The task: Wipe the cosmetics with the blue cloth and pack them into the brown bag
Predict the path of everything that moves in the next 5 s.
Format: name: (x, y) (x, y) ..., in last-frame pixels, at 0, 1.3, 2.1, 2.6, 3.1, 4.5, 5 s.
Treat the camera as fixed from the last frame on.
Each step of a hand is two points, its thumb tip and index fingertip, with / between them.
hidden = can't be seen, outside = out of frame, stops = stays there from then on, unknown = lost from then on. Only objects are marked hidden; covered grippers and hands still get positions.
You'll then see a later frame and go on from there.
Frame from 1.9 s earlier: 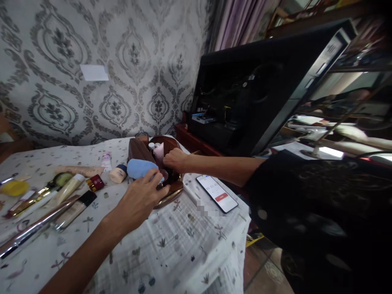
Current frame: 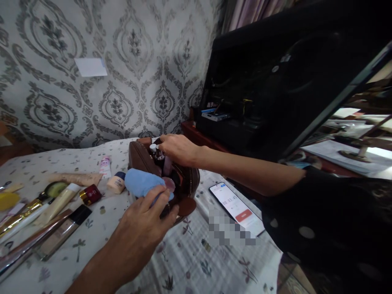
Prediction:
blue cloth: (145, 183) (144, 183) (144, 183) (97, 220) (73, 209) (72, 229) (71, 229)
brown leather cosmetic bag: (164, 175) (163, 174) (162, 173) (161, 183) stops
left hand: (156, 213)/(175, 207) (164, 215)/(176, 206) (167, 214)/(175, 204) (82, 230)/(104, 219) (68, 230)/(86, 214) unknown
right hand: (164, 152)/(163, 152) (191, 191)/(194, 195) (201, 202)/(176, 198) (137, 276)/(122, 278) (90, 244)/(89, 240) (78, 237)/(84, 226) (78, 237)/(84, 227)

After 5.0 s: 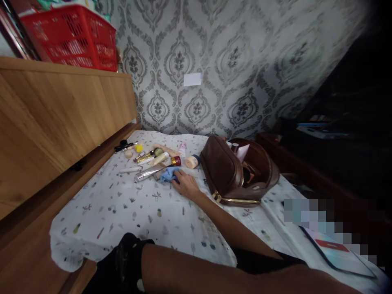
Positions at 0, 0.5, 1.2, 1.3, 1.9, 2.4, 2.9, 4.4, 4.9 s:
blue cloth: (169, 174) (169, 173) (170, 171) (170, 171) (169, 171) (173, 174) (175, 168) (177, 182) (180, 181)
shiny gold cosmetic tube: (145, 158) (145, 158) (145, 157) (145, 157) (146, 156) (173, 161) (183, 173) (187, 177) (191, 173)
right hand: (173, 180)/(173, 177) (177, 178)/(176, 179) (177, 177)/(176, 180) (177, 177)/(176, 180) (176, 178)/(175, 179) (181, 168)/(180, 169) (185, 168)/(188, 174) (195, 170)/(194, 175) (190, 177)/(188, 173)

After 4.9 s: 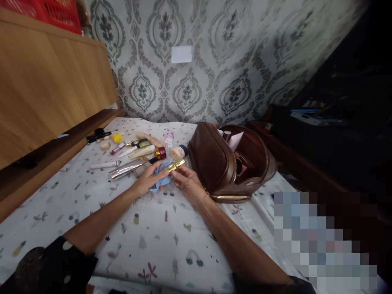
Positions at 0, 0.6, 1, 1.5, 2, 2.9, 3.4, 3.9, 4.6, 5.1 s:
blue cloth: (161, 176) (165, 172) (167, 173) (155, 180) (154, 178) (157, 177) (155, 176) (156, 176) (155, 181) (157, 184)
shiny gold cosmetic tube: (175, 167) (172, 172) (173, 166) (167, 166) (167, 175) (166, 170) (168, 173) (165, 172) (173, 168) (175, 168)
left hand: (170, 170)/(168, 171) (172, 177)/(168, 166) (171, 177)/(171, 169) (161, 161)/(163, 156) (165, 164)/(160, 167) (166, 168)/(164, 158) (164, 166)/(161, 166) (165, 167)/(164, 160) (165, 164)/(167, 166) (171, 173)/(170, 169)
right hand: (171, 172)/(171, 166) (171, 169)/(171, 169) (173, 168)/(171, 168) (164, 176)/(165, 174) (162, 181)/(167, 179) (167, 172)/(166, 172) (163, 177)/(164, 178) (166, 174)/(164, 177) (165, 178)/(170, 171) (179, 163)/(174, 167)

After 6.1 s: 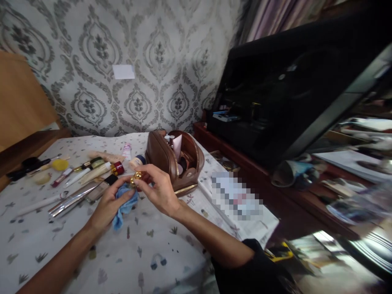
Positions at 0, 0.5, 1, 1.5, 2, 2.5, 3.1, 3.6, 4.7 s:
blue cloth: (124, 204) (125, 196) (147, 192) (134, 199) (127, 196) (140, 199) (184, 198) (190, 195) (190, 195)
shiny gold cosmetic tube: (134, 179) (142, 181) (140, 192) (138, 202) (137, 198) (152, 186) (197, 156) (189, 162) (190, 169)
left hand: (136, 188)/(136, 178) (134, 187)/(136, 177) (149, 192)/(151, 189) (140, 190)/(136, 197) (135, 179)/(133, 186) (153, 181)/(153, 174) (190, 190)/(194, 182) (188, 195)/(192, 184) (187, 196)/(192, 185)
right hand: (133, 180)/(132, 174) (143, 184)/(144, 178) (138, 202)/(139, 200) (130, 204)/(138, 200) (137, 199)/(142, 194) (162, 192)/(163, 187) (200, 155)/(196, 152) (190, 162)/(188, 164) (193, 165)/(193, 168)

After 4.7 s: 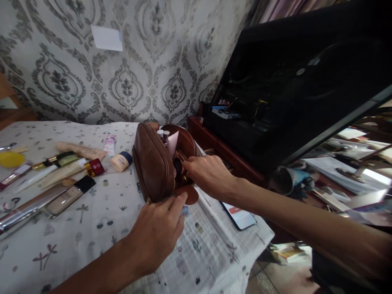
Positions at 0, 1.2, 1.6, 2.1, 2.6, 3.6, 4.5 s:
right hand: (190, 170)/(188, 173) (189, 179)/(191, 184) (191, 191)/(195, 191) (182, 185)/(186, 186) (184, 185)/(189, 186) (188, 183)/(194, 186) (193, 182)/(193, 186)

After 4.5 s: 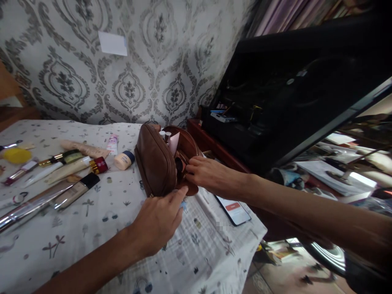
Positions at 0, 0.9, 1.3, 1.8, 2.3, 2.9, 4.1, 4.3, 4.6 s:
blue cloth: (183, 205) (183, 205) (183, 205) (183, 205) (182, 205) (162, 213) (51, 161) (47, 160) (40, 158)
left hand: (180, 206)/(187, 188) (180, 206)/(187, 188) (180, 206)/(187, 187) (180, 207)/(187, 188) (179, 207)/(187, 188) (164, 213)/(170, 189) (49, 161)/(53, 159) unknown
right hand: (193, 180)/(193, 183) (191, 179)/(192, 183) (192, 179)/(191, 183) (192, 180)/(191, 185) (195, 178)/(187, 180) (170, 237)/(161, 246) (104, 219)/(103, 218) (105, 218)/(104, 218) (105, 215)/(105, 215)

